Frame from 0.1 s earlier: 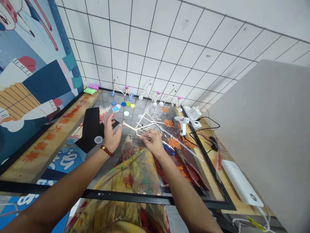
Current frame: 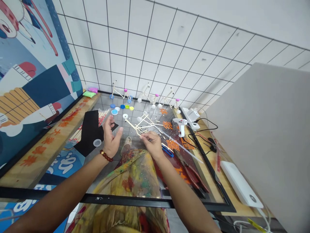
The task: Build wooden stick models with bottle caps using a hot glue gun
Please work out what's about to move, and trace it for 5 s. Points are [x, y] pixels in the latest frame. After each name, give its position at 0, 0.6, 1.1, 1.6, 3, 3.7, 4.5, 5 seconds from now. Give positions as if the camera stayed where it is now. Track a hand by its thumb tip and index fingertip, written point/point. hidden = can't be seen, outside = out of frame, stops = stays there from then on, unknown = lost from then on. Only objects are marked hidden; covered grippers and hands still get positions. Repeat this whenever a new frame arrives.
wooden stick frame with a white bottle cap: [138, 129] [132, 131] [132, 131] [133, 132] [135, 135] [141, 143] [143, 147] [142, 146]
left hand: [122, 129]/[114, 116] [133, 137]/[133, 126] [133, 137]/[133, 124] [133, 138]/[130, 124] [133, 141]/[132, 126] [131, 135]/[131, 127] [140, 138]/[140, 137] [139, 138]/[138, 140]
right hand: [140, 136]/[139, 137] [133, 140]/[133, 139] [144, 132]/[144, 128] [146, 134]/[145, 131] [147, 131]/[144, 130] [146, 132]/[146, 131] [147, 147]/[143, 140] [143, 141]/[141, 142]

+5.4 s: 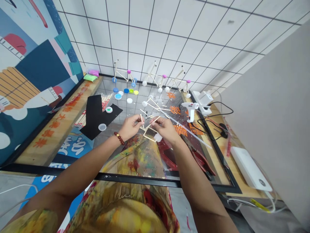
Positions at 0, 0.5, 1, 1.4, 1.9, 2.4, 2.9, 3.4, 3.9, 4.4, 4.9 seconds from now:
left hand: [144, 122]/[143, 123] [143, 122]/[143, 123] [143, 122]/[144, 123] [143, 122]/[144, 123] [143, 123]/[145, 122] [141, 129]/[145, 119] [143, 123]/[145, 119] stops
right hand: [151, 124]/[149, 124] [150, 125]/[148, 125] [152, 125]/[147, 126] [151, 126]/[146, 127] [150, 126]/[146, 127] [152, 127]/[147, 128] [152, 126]/[147, 128] [151, 126]/[148, 128] [153, 128]/[149, 129] [153, 132]/[151, 123] [151, 130]/[150, 124]

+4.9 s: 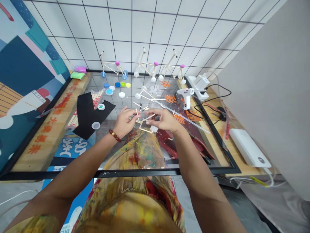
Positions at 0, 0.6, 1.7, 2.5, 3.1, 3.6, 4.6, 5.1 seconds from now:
left hand: [139, 115]/[140, 116] [139, 115]/[140, 117] [139, 115]/[140, 117] [140, 116]/[140, 118] [140, 116]/[140, 119] [140, 117]/[140, 120] [140, 117]/[140, 120] [124, 118]/[129, 102]
right hand: [146, 123]/[144, 116] [143, 120]/[143, 122] [144, 121]/[143, 122] [144, 121]/[142, 123] [156, 102]/[152, 107] [155, 103]/[151, 109] [154, 104]/[150, 110] [155, 111]/[153, 113]

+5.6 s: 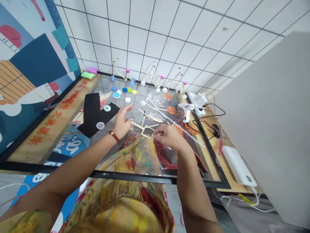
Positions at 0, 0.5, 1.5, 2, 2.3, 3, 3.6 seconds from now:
wooden stick frame with a white bottle cap: [145, 129] [144, 127] [143, 118] [142, 118] [142, 118] [135, 114] [143, 119]
left hand: [127, 120]/[133, 107] [126, 119]/[132, 106] [144, 126]/[140, 112] [144, 126]/[141, 112] [144, 126]/[140, 112] [134, 113]/[138, 115] [147, 130]/[149, 133]
right hand: [152, 137]/[153, 137] [147, 136]/[147, 139] [144, 127]/[141, 128] [143, 128]/[139, 129] [143, 128]/[140, 129] [144, 127]/[145, 130] [149, 127]/[148, 127]

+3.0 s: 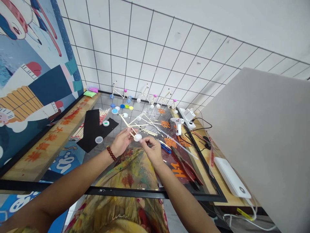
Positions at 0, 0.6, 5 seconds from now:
wooden stick frame with a white bottle cap: [132, 129] [139, 133] [136, 144]
left hand: [132, 128]/[135, 130] [143, 143]/[145, 146] unknown

